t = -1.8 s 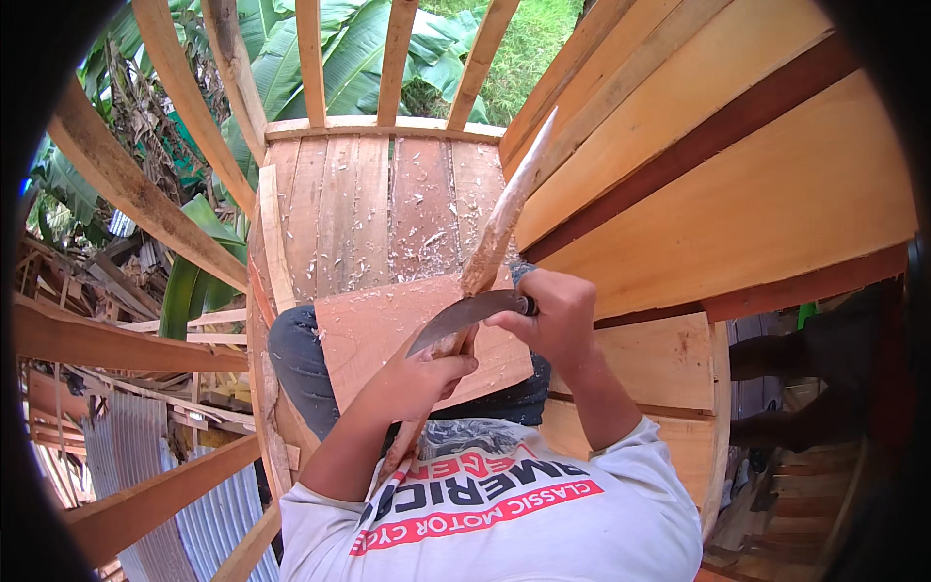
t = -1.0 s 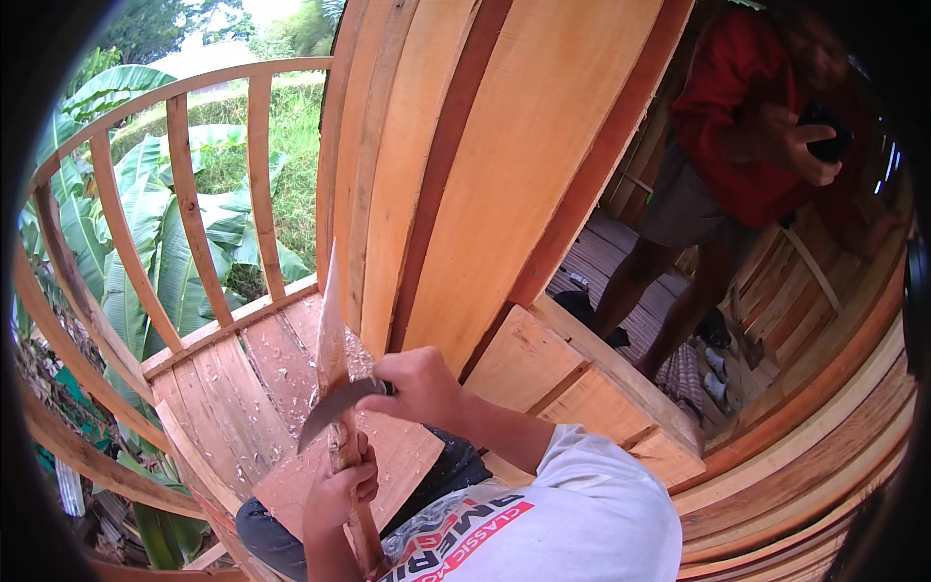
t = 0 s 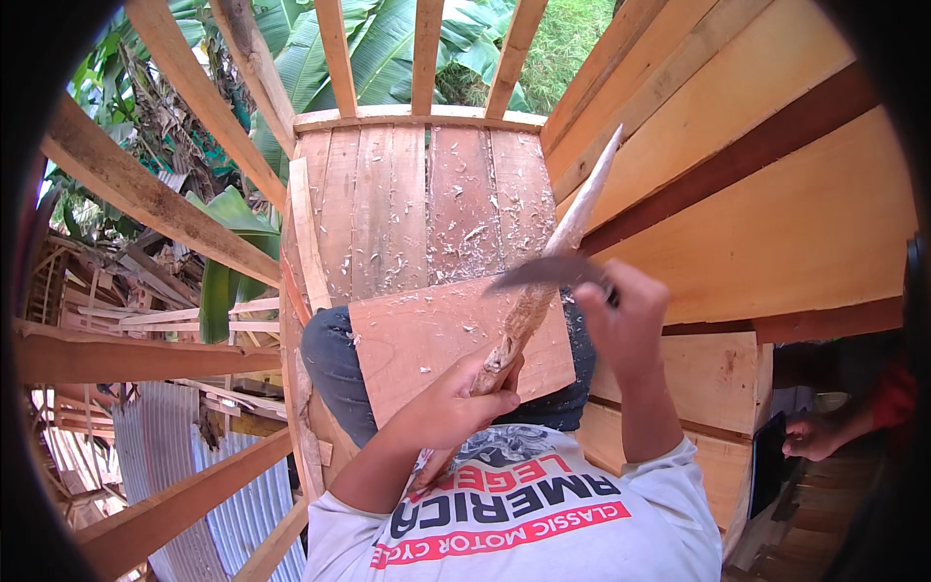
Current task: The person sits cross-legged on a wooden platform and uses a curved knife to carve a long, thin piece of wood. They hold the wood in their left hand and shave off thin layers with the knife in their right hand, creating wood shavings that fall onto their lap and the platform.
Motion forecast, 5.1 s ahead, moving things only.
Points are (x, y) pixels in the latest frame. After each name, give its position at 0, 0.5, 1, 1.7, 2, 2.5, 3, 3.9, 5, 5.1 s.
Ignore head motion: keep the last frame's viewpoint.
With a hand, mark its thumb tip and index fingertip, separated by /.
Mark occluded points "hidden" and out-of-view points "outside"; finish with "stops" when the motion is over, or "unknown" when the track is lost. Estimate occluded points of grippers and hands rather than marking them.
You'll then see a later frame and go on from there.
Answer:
long pointed piece of wood: (525, 313) (506, 309) (499, 336) (499, 342) (489, 347) (474, 350) (483, 341) (501, 379) (529, 348) (521, 357)
curved knife with wooden handle: (561, 271) (523, 286) (640, 171) (636, 211) (569, 245) (579, 268) (539, 332) (640, 265) (573, 340) (569, 338)
left hand: (515, 403)/(509, 381) (504, 374)/(499, 352) (489, 416)/(485, 396) (482, 402)/(476, 370) (457, 412)/(447, 383) (438, 407)/(433, 378) (442, 411)/(434, 380) (464, 440)/(462, 416) (529, 405)/(504, 392) (518, 414)/(494, 404)
right hand: (570, 281)/(604, 290) (520, 295)/(582, 287) (609, 203)/(634, 241) (614, 229)/(635, 268) (567, 265)/(591, 280) (580, 277)/(590, 313) (553, 332)/(581, 339) (628, 295)/(623, 314) (581, 356)/(573, 364) (580, 351)/(570, 350)

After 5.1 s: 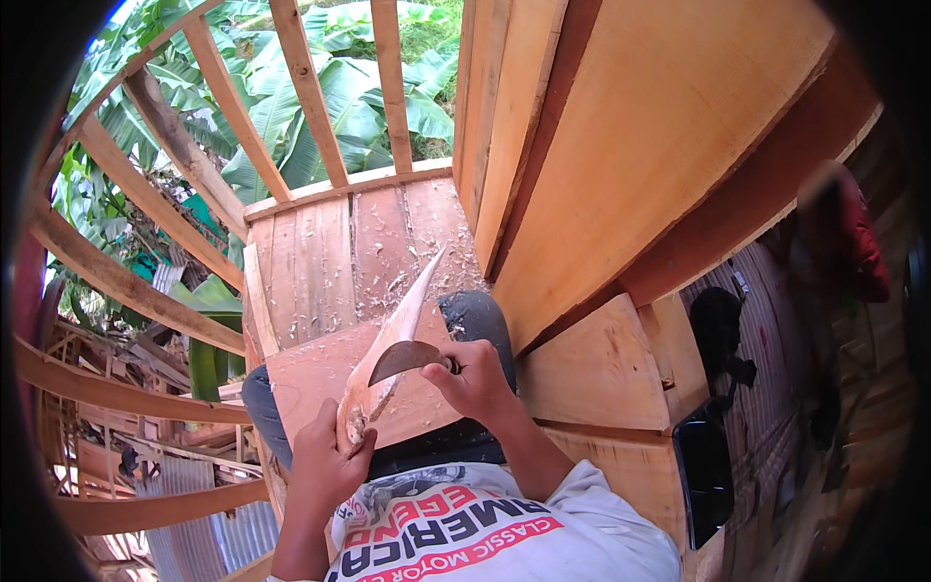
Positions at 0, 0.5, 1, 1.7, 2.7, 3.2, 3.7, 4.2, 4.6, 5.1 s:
long pointed piece of wood: (368, 378) (350, 388) (335, 396) (333, 445) (284, 416) (272, 401) (322, 391) (356, 409) (347, 418) (348, 432)
curved knife with wooden handle: (417, 355) (393, 372) (391, 364) (406, 359) (489, 358) (507, 344) (420, 367) (383, 379) (390, 374) (405, 361)
rectangular wooden board: (361, 383) (361, 383) (361, 383) (361, 383) (376, 403) (377, 396) (368, 390) stops
left hand: (374, 432)/(349, 423) (351, 442)/(328, 429) (337, 448)/(304, 432) (335, 485)/(314, 477) (301, 448)/(280, 434) (305, 440)/(282, 427) (319, 436)/(305, 416) (346, 447)/(329, 434) (333, 460)/(314, 442) (337, 470)/(307, 455)
right hand: (418, 365)/(436, 368) (397, 383)/(416, 388) (393, 378)/(420, 382) (396, 371)/(425, 376) (465, 382)/(477, 390) (478, 370)/(496, 386) (414, 385)/(430, 391) (387, 387)/(423, 398) (392, 381)/(429, 399) (409, 370)/(445, 385)

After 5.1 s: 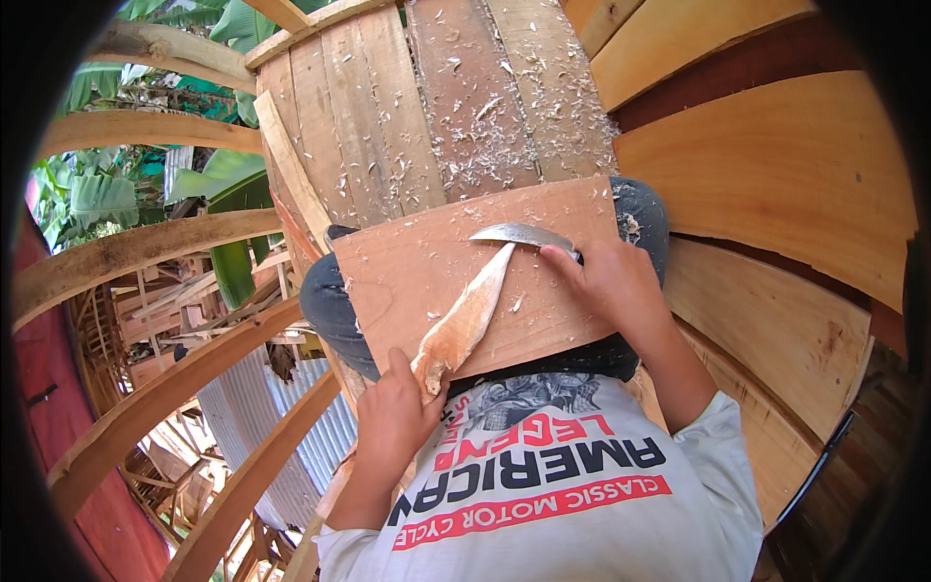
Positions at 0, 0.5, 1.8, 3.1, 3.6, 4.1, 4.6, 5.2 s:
long pointed piece of wood: (452, 335) (449, 338) (460, 352) (465, 339) (466, 342) (463, 344) (467, 344) (479, 335)
curved knife with wooden handle: (535, 237) (518, 275) (501, 323) (529, 285) (528, 277) (545, 271) (510, 313) (521, 293)
left hand: (443, 388)/(403, 376) (446, 393)/(404, 383) (478, 399)/(441, 395) (481, 393)/(444, 383) (479, 391)/(442, 384) (476, 390)/(438, 382) (481, 392)/(447, 385) (486, 392)/(451, 388)
right hand: (548, 257)/(584, 272) (529, 291)/(569, 300) (500, 327)/(532, 316) (527, 295)/(563, 292) (520, 284)/(549, 283) (531, 280)/(562, 277) (506, 318)/(540, 307) (533, 297)/(582, 299)

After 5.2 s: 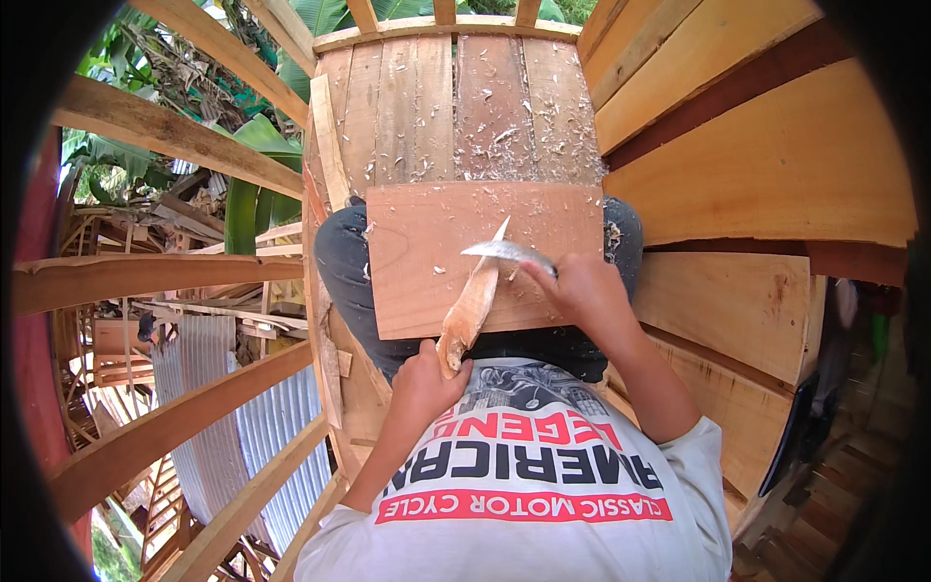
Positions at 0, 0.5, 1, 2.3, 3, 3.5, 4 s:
long pointed piece of wood: (468, 311) (475, 316) (481, 326) (520, 328) stops
curved knife with wooden handle: (519, 253) (520, 243) (567, 241) (579, 258) stops
left hand: (468, 363)/(433, 357) (475, 367)/(434, 359) (461, 373)/(434, 345) outside (430, 520)/(505, 465) (350, 536)/(408, 509) unknown
right hand: (526, 267)/(566, 285) (526, 261)/(556, 276) (574, 292)/(593, 254) (790, 483)/(828, 473) (755, 459)/(810, 424) (755, 478)/(795, 443) (761, 460)/(813, 446)

